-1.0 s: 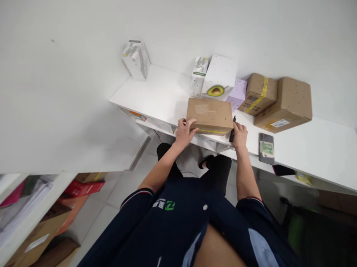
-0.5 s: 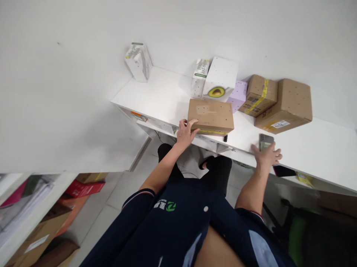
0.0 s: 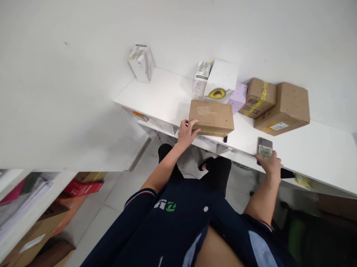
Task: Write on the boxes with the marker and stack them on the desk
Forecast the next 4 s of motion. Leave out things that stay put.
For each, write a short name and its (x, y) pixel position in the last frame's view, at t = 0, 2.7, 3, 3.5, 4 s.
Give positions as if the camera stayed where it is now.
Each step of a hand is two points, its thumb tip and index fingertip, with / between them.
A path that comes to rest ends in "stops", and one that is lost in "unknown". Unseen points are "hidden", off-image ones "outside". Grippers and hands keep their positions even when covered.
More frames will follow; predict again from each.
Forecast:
smartphone with banknote in its case: (265, 151) (206, 143) (244, 147) (255, 144) (256, 145)
brown cardboard box with yellow tape: (211, 118) hidden (212, 119) (211, 118) (204, 117)
right hand: (255, 156)/(271, 153) (215, 139)/(200, 137) (252, 146)/(237, 140) (248, 143)/(260, 141) (223, 129)/(222, 125)

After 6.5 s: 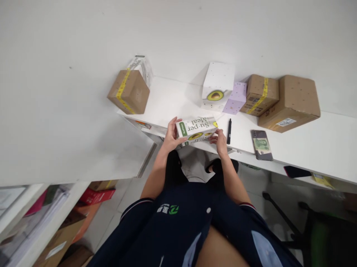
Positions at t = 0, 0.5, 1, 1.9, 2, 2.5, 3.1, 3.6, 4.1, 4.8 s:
black marker: (229, 131) (229, 131) (229, 131) (229, 131) (229, 131) (229, 131) (231, 130) (235, 126) (238, 126) (219, 120)
slim white Super Meal avocado box: (197, 129) (205, 126) (205, 130) (206, 132) (207, 133) (207, 129) (208, 128) (208, 127) (206, 127) (201, 126)
left hand: (186, 139)/(176, 117) (190, 129)/(183, 115) (192, 142)/(186, 130) (188, 140)/(186, 130) (188, 141)/(187, 130) (191, 139)/(188, 132) (202, 132)/(197, 124) stops
right hand: (220, 129)/(213, 128) (224, 130)/(218, 133) (217, 146)/(215, 142) (218, 147)/(218, 140) (218, 148)/(218, 138) (218, 142)/(219, 135) (229, 137)/(229, 132) (233, 129)/(232, 125) (237, 117)/(236, 120) (207, 118)/(209, 121)

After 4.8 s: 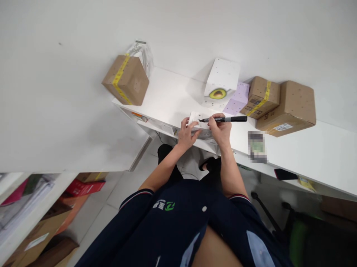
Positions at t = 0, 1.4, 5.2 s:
black marker: (224, 119) (223, 142) (219, 136)
smartphone with banknote in its case: (257, 147) (257, 147) (199, 150)
right hand: (210, 117)/(211, 120) (225, 132)/(223, 126) (212, 144)/(191, 143)

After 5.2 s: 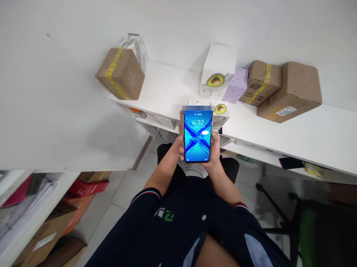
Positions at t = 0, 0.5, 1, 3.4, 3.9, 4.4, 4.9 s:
smartphone with banknote in its case: (197, 135) (199, 133) (213, 139) (266, 137) stops
slim white Super Meal avocado box: hidden hidden (207, 108) (145, 55) stops
large white Super Meal avocado box: (218, 70) (218, 70) (218, 70) (218, 70) (219, 65) (206, 71) (189, 103)
right hand: (211, 128)/(189, 129) (211, 128)/(191, 129) (226, 133)/(202, 134) (237, 126)/(236, 127) (239, 125)/(236, 127) stops

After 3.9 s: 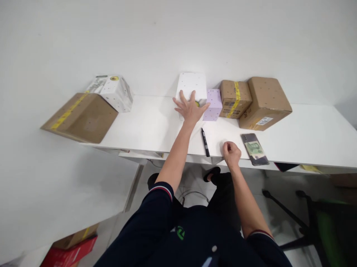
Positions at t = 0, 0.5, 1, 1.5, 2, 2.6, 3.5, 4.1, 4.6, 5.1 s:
large white Super Meal avocado box: (191, 92) (181, 99) (170, 133) (170, 134) (171, 133) (166, 139) (180, 144) (178, 150) stops
left hand: (206, 104)/(195, 90) (164, 93)/(159, 95) (139, 119)/(144, 123) (154, 147)/(152, 139) (153, 146)/(149, 137) (156, 169)/(145, 153) (142, 163)/(155, 157) (158, 179)/(156, 163) (152, 173)/(157, 168) (145, 178)/(145, 164)
right hand: (226, 144)/(224, 145) (227, 144)/(225, 145) (227, 144)/(226, 145) (229, 144)/(228, 145) (229, 144)/(228, 145) (193, 155)/(195, 140) (211, 162)/(204, 152) (204, 171)/(204, 156) (203, 172)/(201, 163) (211, 168)/(202, 164)

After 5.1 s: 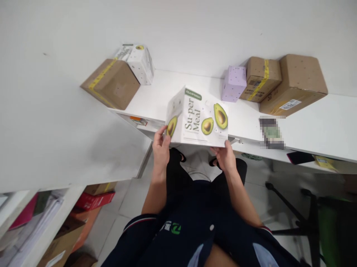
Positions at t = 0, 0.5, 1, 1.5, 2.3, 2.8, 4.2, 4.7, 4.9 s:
black marker: (228, 113) (228, 113) (228, 113) (235, 103) (254, 77) (234, 80) (225, 126) stops
large white Super Meal avocado box: (197, 117) (197, 114) (205, 106) (206, 106) (207, 104) (204, 103) (207, 102) stops
left hand: (168, 135)/(166, 127) (194, 133)/(189, 123) (211, 120)/(202, 105) (211, 120)/(202, 105) (213, 118)/(204, 104) (212, 117)/(203, 103) (210, 114)/(203, 101) stops
right hand: (226, 140)/(216, 137) (214, 135)/(210, 137) (224, 137)/(221, 139) (221, 124)/(220, 121) (246, 69)/(232, 77) (216, 84)/(218, 89) (227, 121)/(222, 116) (258, 134)/(279, 127) (259, 135)/(279, 126)

